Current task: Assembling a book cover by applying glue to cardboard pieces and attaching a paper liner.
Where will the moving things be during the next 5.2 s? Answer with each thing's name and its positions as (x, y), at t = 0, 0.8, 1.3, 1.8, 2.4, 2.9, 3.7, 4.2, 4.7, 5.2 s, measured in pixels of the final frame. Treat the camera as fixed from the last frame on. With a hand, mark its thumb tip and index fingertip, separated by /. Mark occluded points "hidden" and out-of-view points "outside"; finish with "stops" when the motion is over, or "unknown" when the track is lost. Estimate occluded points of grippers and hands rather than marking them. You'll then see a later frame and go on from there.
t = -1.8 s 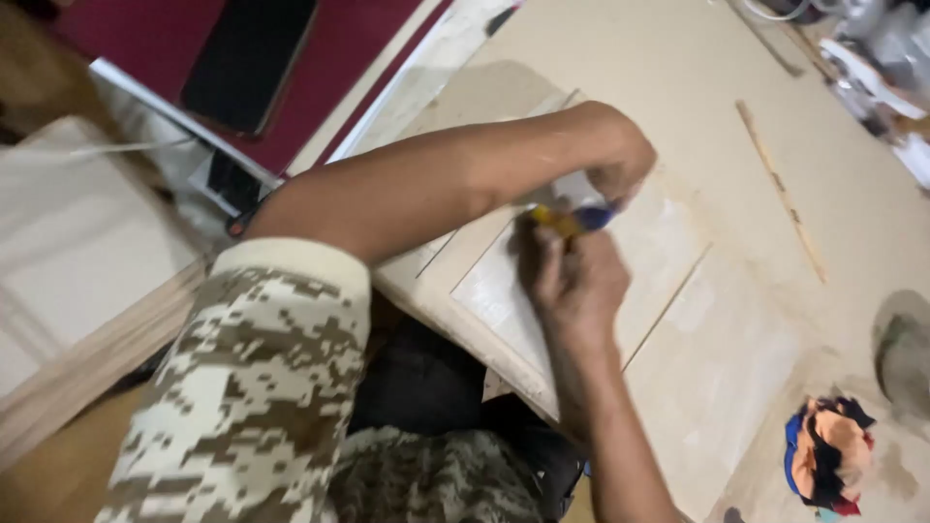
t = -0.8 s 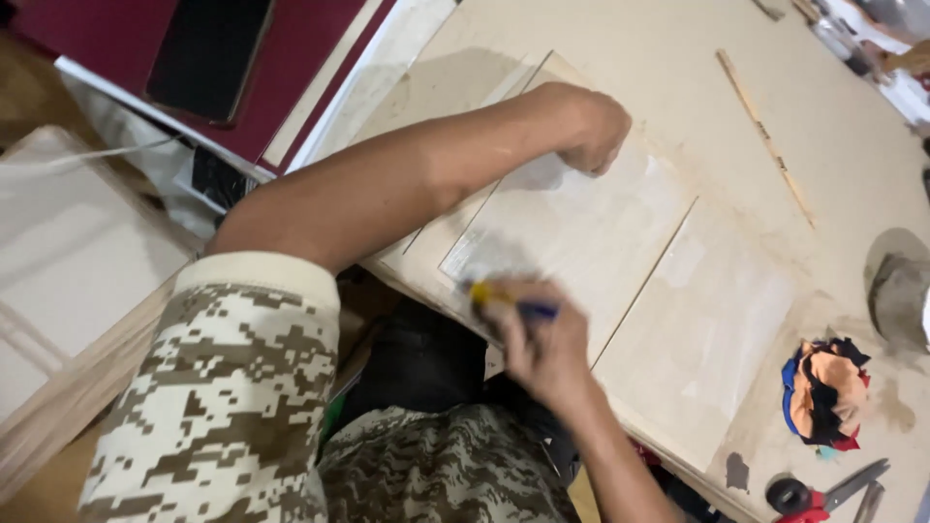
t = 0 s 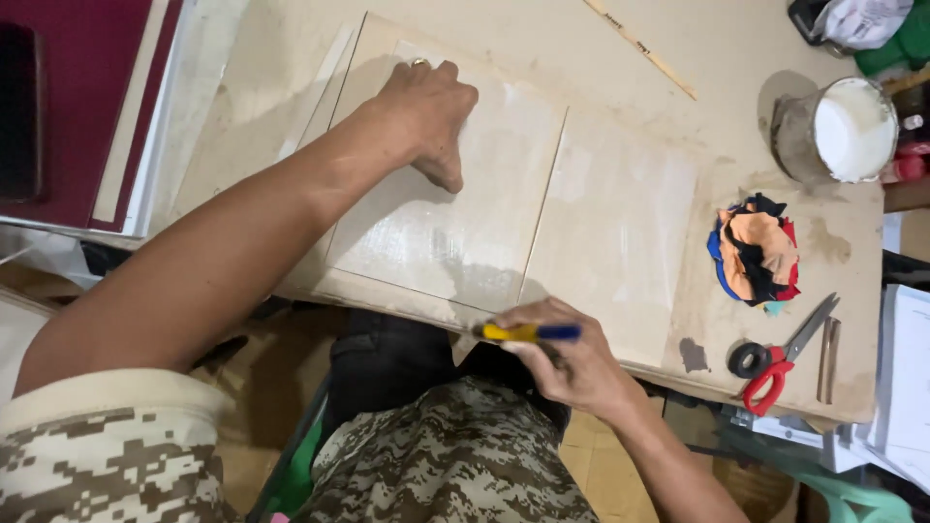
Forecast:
yellow and blue handled glue brush: (509, 333) (567, 339) (526, 235) (850, 213) (859, 214) stops
multicolored cloth rag: (754, 251) (754, 251) (754, 251) (754, 251) (754, 251) (757, 249) (801, 305) stops
cardboard cover panel: (610, 232) (610, 232) (610, 232) (610, 232) (610, 232) (610, 232) (610, 232) (610, 232) (606, 235) (664, 223)
left hand: (441, 183)/(445, 135) (445, 188)/(444, 134) (442, 175)/(445, 137) (448, 203)/(453, 119) (458, 202)/(458, 114) (458, 207)/(482, 148) (466, 205)/(481, 139) (481, 240)/(474, 138) (484, 234)/(493, 141) (481, 239)/(492, 144)
right hand: (512, 341)/(502, 329) (562, 348)/(551, 332) (526, 257)/(523, 245) (851, 225)/(841, 222) (777, 268)/(767, 268) (750, 262)/(763, 254) (729, 229)/(736, 203) (711, 258)/(701, 249) (697, 243)/(697, 239) (765, 227)/(755, 234)

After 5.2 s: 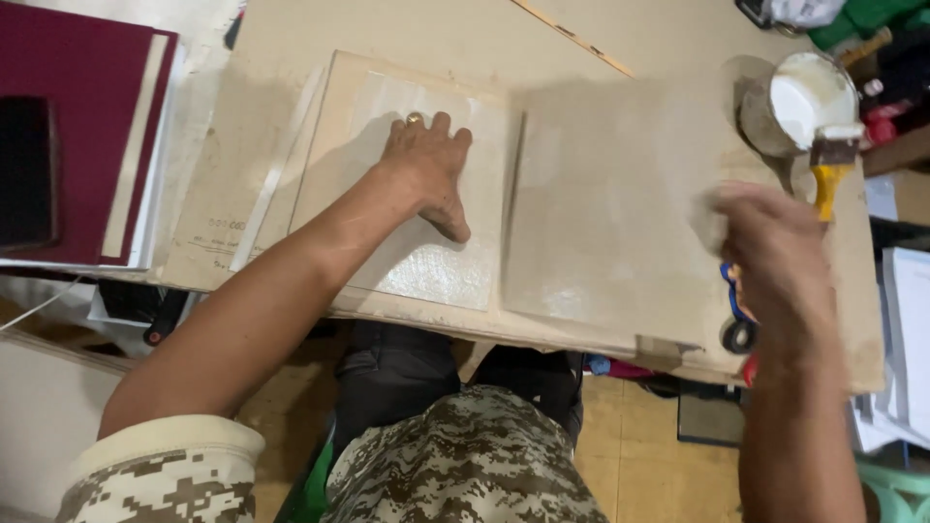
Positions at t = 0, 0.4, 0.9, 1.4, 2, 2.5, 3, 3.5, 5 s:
cardboard cover panel: (618, 203) (654, 274) (595, 236) (582, 225) (583, 213) (583, 210) (581, 212) (596, 219) (571, 228)
left hand: (455, 241)/(458, 153) (452, 244)/(463, 161) (452, 233)/(475, 163) (458, 236)/(502, 164) (453, 235)/(490, 181) (454, 238)/(493, 180) (471, 249)/(514, 161) (467, 237)/(507, 163) (316, 175)/(321, 163)
right hand: (718, 197)/(711, 205) (768, 266)/(770, 253) (674, 242)/(680, 226) (662, 232)/(667, 219) (634, 229)/(660, 214) (634, 227)/(663, 213) (627, 238)/(658, 222) (621, 234)/(648, 224) (617, 241)/(626, 234)

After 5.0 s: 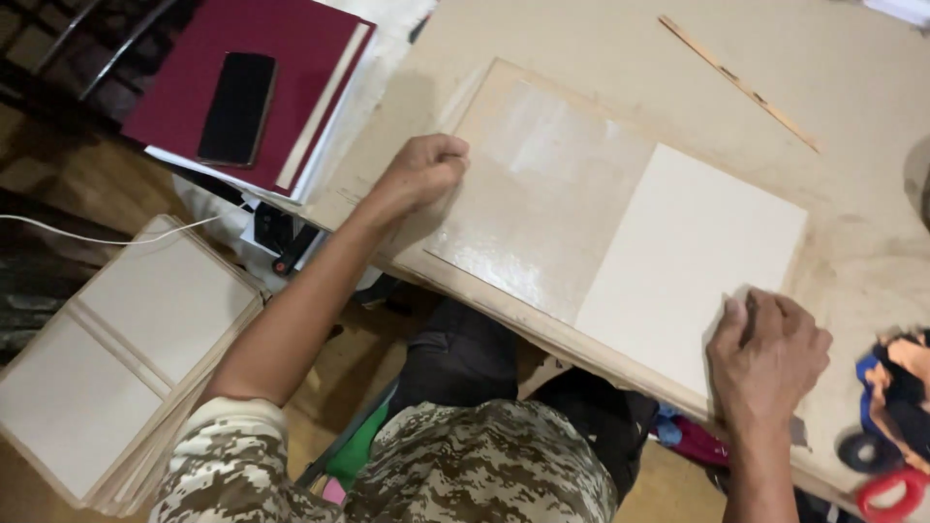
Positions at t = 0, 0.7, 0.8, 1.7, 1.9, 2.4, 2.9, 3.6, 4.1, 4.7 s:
cardboard cover panel: (692, 273) (723, 257) stops
cardboard cover panel: (541, 200) (533, 192) (532, 200) (517, 180) (526, 199) stops
thin wooden spacer stick: (738, 83) (738, 83) (738, 83) (754, 83) (761, 118) (638, 248) (623, 254) (640, 237) stops
left hand: (457, 164)/(464, 155) (469, 171)/(471, 172) (477, 171)/(470, 159) (578, 325)/(611, 272) (600, 329)/(625, 279) (605, 311)/(625, 252) (604, 311)/(618, 260) (611, 306)/(643, 244) (605, 305)/(640, 241) (606, 301)/(654, 215)
right hand: (736, 303)/(749, 299) (676, 262)/(692, 234) (663, 234)/(678, 205) (823, 152)/(818, 163) (816, 207)/(803, 216) (627, 339)/(617, 332) (639, 302)/(651, 272) (617, 309)/(631, 270) (614, 312)/(629, 272) (613, 281)/(628, 243)

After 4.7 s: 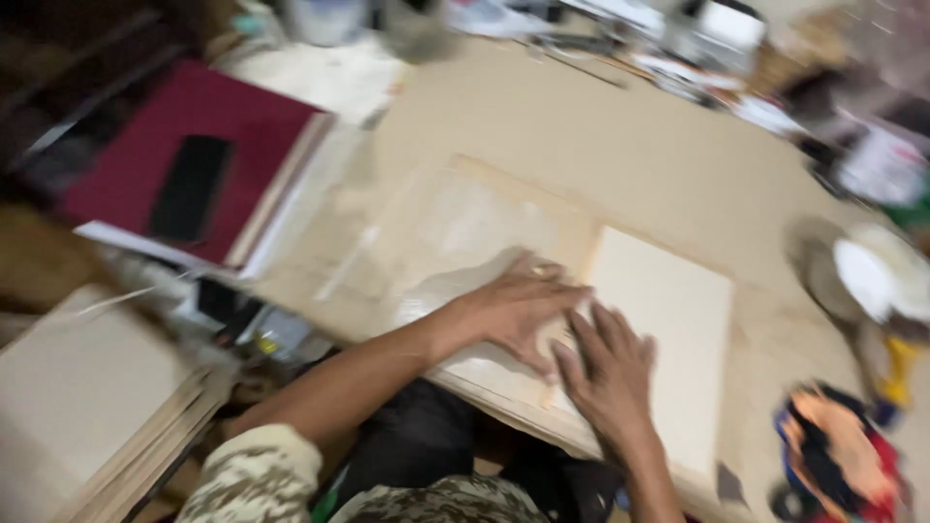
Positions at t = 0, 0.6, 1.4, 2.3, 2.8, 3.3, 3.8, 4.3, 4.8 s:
narrow cardboard spine strip: (363, 240) (361, 195) (571, 292) (581, 297) (580, 298) (581, 298) (583, 293) (571, 304) (570, 310)
left hand: (554, 369)/(589, 287) (359, 228)/(357, 223) (560, 313)/(558, 306) (564, 316)/(568, 314) (562, 315)/(568, 313) (563, 315)/(567, 313) (558, 305)/(563, 306) (551, 347)/(569, 321) (552, 346)/(588, 290)
right hand: (559, 350)/(569, 312) (562, 356)/(568, 323) (556, 379)/(572, 332) (558, 379)/(576, 332) (556, 378)/(575, 331) (546, 382)/(573, 333) (540, 390)/(575, 331) (538, 392)/(571, 331) (548, 388)/(561, 334)

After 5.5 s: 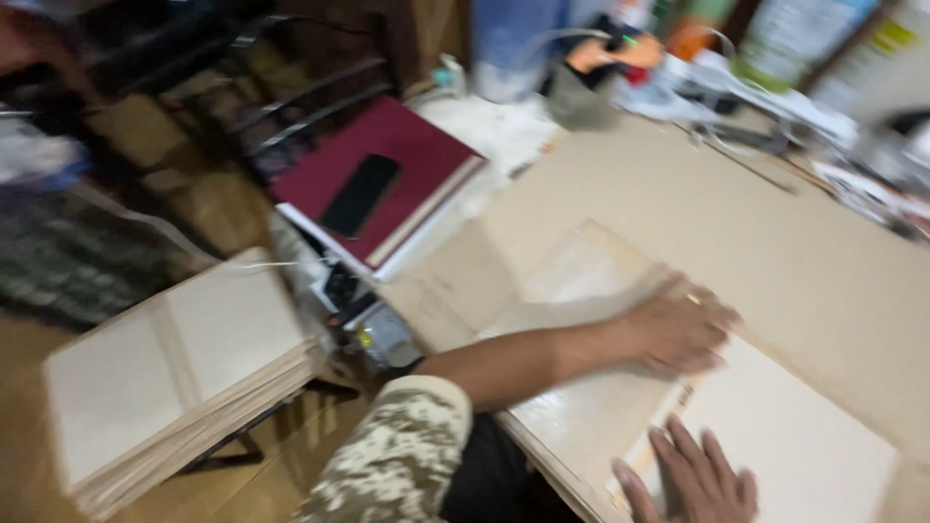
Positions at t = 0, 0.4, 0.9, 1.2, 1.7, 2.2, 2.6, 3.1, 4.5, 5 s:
thin wooden spacer stick: (680, 400) (680, 400) (680, 400) (680, 400) (680, 400) (682, 408) (684, 403) (683, 407) (682, 417) (740, 516)
left hand: (717, 362)/(719, 343) (728, 353)/(726, 337) (726, 349)/(714, 343) (727, 338)/(742, 327) (681, 389)/(714, 346) (673, 412)/(717, 347) (651, 440)/(717, 348) (639, 493)/(714, 370) (681, 437)/(711, 345) (651, 387)/(696, 330)
right hand: (623, 467)/(656, 427) (629, 452)/(657, 407) (595, 506)/(605, 458) outside/(588, 482) (654, 445)/(677, 412) (728, 350)/(732, 331) (726, 349)/(730, 327) (727, 351)/(731, 329) (741, 326)/(745, 317) (858, 458)/(862, 448)

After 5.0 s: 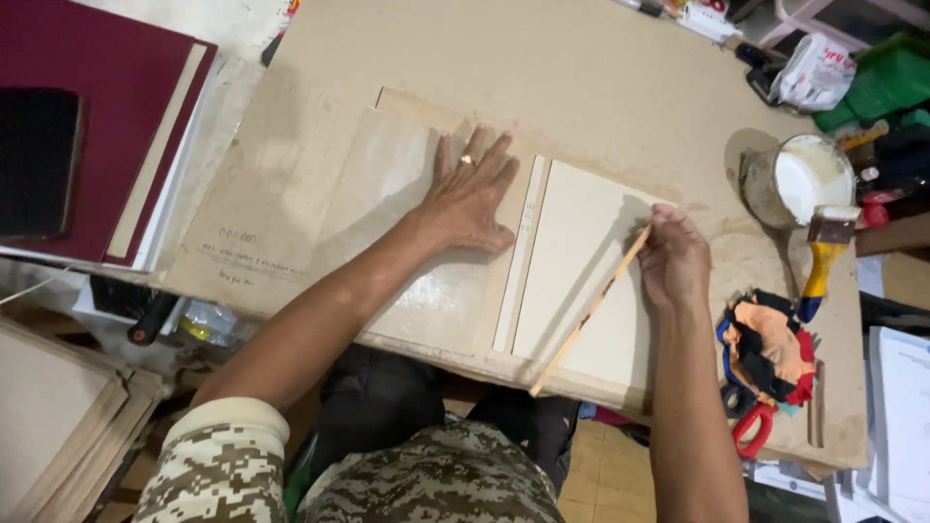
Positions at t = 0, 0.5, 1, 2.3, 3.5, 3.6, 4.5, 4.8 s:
cardboard cover panel: (407, 232) (310, 217) (311, 223) (311, 223) (311, 223) (311, 223) (418, 154) (397, 184)
thin wooden spacer stick: (593, 305) (624, 312) (539, 270) (524, 261) stops
left hand: (496, 238)/(516, 166) (477, 318)/(498, 241) (469, 268)/(486, 225) (510, 328)/(519, 261) (531, 294)/(518, 254) (499, 268)/(494, 237) (149, 141)/(230, 124) (280, 183)/(264, 125)
right hand: (655, 220)/(656, 210) (696, 219)/(701, 209) (578, 408)/(567, 382) (516, 343)/(521, 323) (528, 323)/(521, 314) (537, 318)/(529, 303) (519, 205)/(520, 202) (550, 223)/(556, 198)

